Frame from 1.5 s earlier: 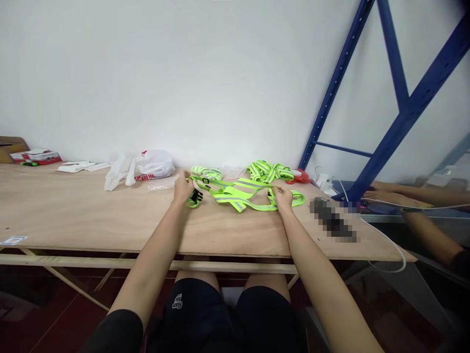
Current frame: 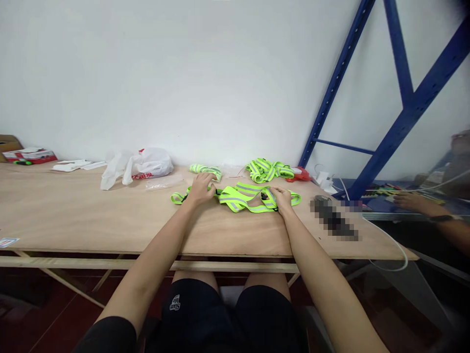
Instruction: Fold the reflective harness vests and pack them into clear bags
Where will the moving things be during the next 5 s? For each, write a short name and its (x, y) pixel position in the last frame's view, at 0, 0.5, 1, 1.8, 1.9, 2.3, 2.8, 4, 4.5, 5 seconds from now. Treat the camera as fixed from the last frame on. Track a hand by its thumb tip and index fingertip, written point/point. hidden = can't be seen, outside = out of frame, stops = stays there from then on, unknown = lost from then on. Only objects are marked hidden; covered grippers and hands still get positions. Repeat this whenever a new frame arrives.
neon green reflective harness vest: (236, 197) (240, 197) (240, 196) (238, 194) (237, 194) (235, 191) (232, 190) (226, 196) stops
left hand: (212, 186)/(218, 181) (234, 204)/(234, 194) (224, 204)/(232, 196) (224, 202)/(227, 192) (225, 201)/(227, 192) (222, 189)/(224, 182) (221, 184)/(217, 172) (220, 191)/(215, 194) (208, 175)/(211, 177) (219, 186)/(215, 176)
right hand: (268, 186)/(269, 189) (267, 187)/(268, 189) (267, 186)/(268, 189) (266, 184)/(264, 188) (267, 183)/(264, 189) (259, 189)/(259, 192) (256, 192)/(256, 196) (253, 192)/(258, 201) (247, 200)/(249, 196) (250, 195)/(252, 194)

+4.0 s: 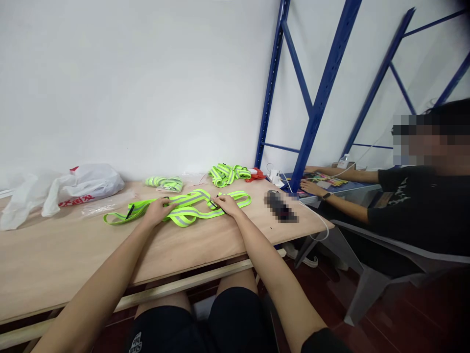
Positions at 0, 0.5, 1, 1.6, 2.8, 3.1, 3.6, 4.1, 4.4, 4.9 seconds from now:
neon green reflective harness vest: (186, 207) (180, 208) (185, 208) (190, 206) (193, 200) (193, 201) (197, 195) (197, 196) stops
left hand: (179, 203)/(174, 206) (163, 187)/(167, 189) (176, 197)/(173, 188) (172, 200)/(172, 191) (172, 211)/(165, 217) (180, 214)/(180, 212) (163, 202)/(163, 202) (165, 202)/(160, 205) (168, 202)/(165, 202) (179, 207)/(180, 203)
right hand: (212, 197)/(218, 206) (208, 206)/(211, 202) (211, 201)/(213, 199) (224, 200)/(226, 199) (219, 192)/(223, 196) (219, 192)/(223, 196) (225, 189)/(228, 190) (225, 187)/(228, 190) (224, 187)/(228, 191) (223, 189)/(224, 190)

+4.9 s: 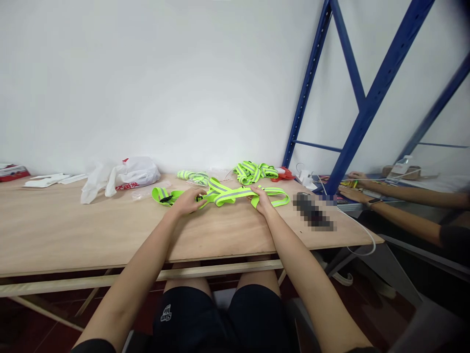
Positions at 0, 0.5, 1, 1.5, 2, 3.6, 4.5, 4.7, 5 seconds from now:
neon green reflective harness vest: (224, 194) (227, 196) (227, 195) (227, 198) (224, 192) (224, 174) (214, 167) (213, 172) (211, 178)
left hand: (207, 200)/(208, 196) (226, 205)/(221, 199) (225, 199)/(219, 190) (226, 198)/(225, 190) (228, 186)/(222, 175) (187, 156)/(186, 148) (160, 141)/(158, 137) (169, 153)/(168, 151) (167, 168)/(169, 164)
right hand: (250, 187)/(250, 188) (248, 187)/(248, 188) (245, 189)/(246, 190) (240, 190)/(245, 194) (227, 192)/(232, 200) unknown

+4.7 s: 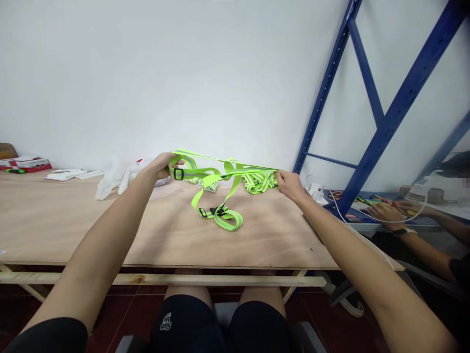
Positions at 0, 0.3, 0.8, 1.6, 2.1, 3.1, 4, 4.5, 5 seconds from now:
neon green reflective harness vest: (224, 179) (222, 185) (223, 189) (235, 211) (247, 204) (230, 185) (232, 172) (220, 217) (220, 216)
left hand: (184, 158)/(183, 156) (181, 172)/(184, 168) (182, 158)/(183, 157) (250, 173)/(250, 170) (235, 212)/(236, 194) (172, 158)/(172, 157) (146, 98)/(138, 107) (138, 232)/(150, 220) (137, 238)/(145, 226)
right hand: (276, 173)/(275, 181) (282, 175)/(277, 181) (277, 190)/(286, 199) (239, 199)/(242, 196) (276, 173)/(276, 178) (299, 161)/(293, 162) (298, 135)/(300, 138) (280, 227)/(268, 215) (277, 241)/(275, 220)

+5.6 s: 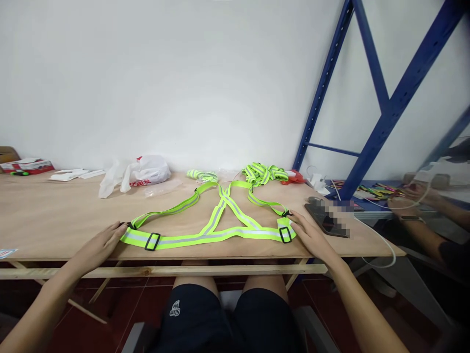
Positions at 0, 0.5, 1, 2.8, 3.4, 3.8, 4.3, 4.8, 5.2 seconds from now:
neon green reflective harness vest: (220, 213) (214, 211) (213, 211) (213, 211) (220, 195) (231, 177) (228, 188) (230, 191) (230, 191)
left hand: (124, 227)/(126, 223) (122, 225)/(113, 223) (119, 216)/(112, 205) (220, 185)/(218, 188) (229, 154)/(228, 150) (256, 104)/(251, 123) (253, 107)/(247, 130) (257, 117)/(249, 141) (250, 113)/(248, 139)
right hand: (292, 223)/(288, 211) (288, 225)/(285, 221) (293, 224)/(292, 212) (216, 194)/(214, 187) (247, 153)/(245, 154) (258, 105)/(241, 118) (246, 117)/(235, 139) (240, 140)/(238, 144) (239, 145)/(236, 149)

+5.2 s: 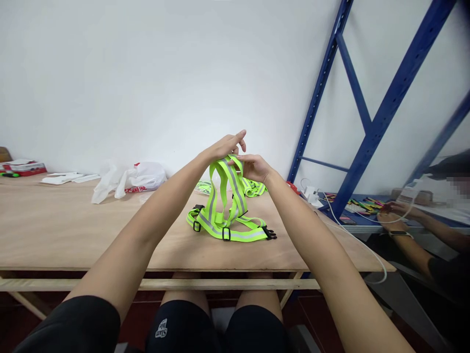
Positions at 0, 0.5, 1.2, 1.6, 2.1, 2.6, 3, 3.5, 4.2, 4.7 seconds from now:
neon green reflective harness vest: (225, 201) (234, 190) (237, 174) (240, 175) (229, 174) (223, 210) (223, 213) (221, 218) (212, 221) (213, 221)
left hand: (247, 129)/(244, 152) (239, 114)/(235, 132) (230, 93)/(226, 105) (205, 124)/(206, 111) (158, 106)/(154, 107) (171, 161)/(166, 162) (187, 185)/(185, 183) (174, 252)/(175, 232) (147, 241)/(152, 230) (96, 232)/(85, 243)
right hand: (235, 157)/(232, 161) (245, 118)/(240, 128) (258, 104)/(264, 115) (267, 129)/(277, 126) (294, 140)/(292, 144) (271, 175)/(277, 175) (256, 192)/(257, 186) (275, 244)/(272, 229) (285, 249)/(285, 240) (256, 264)/(249, 252)

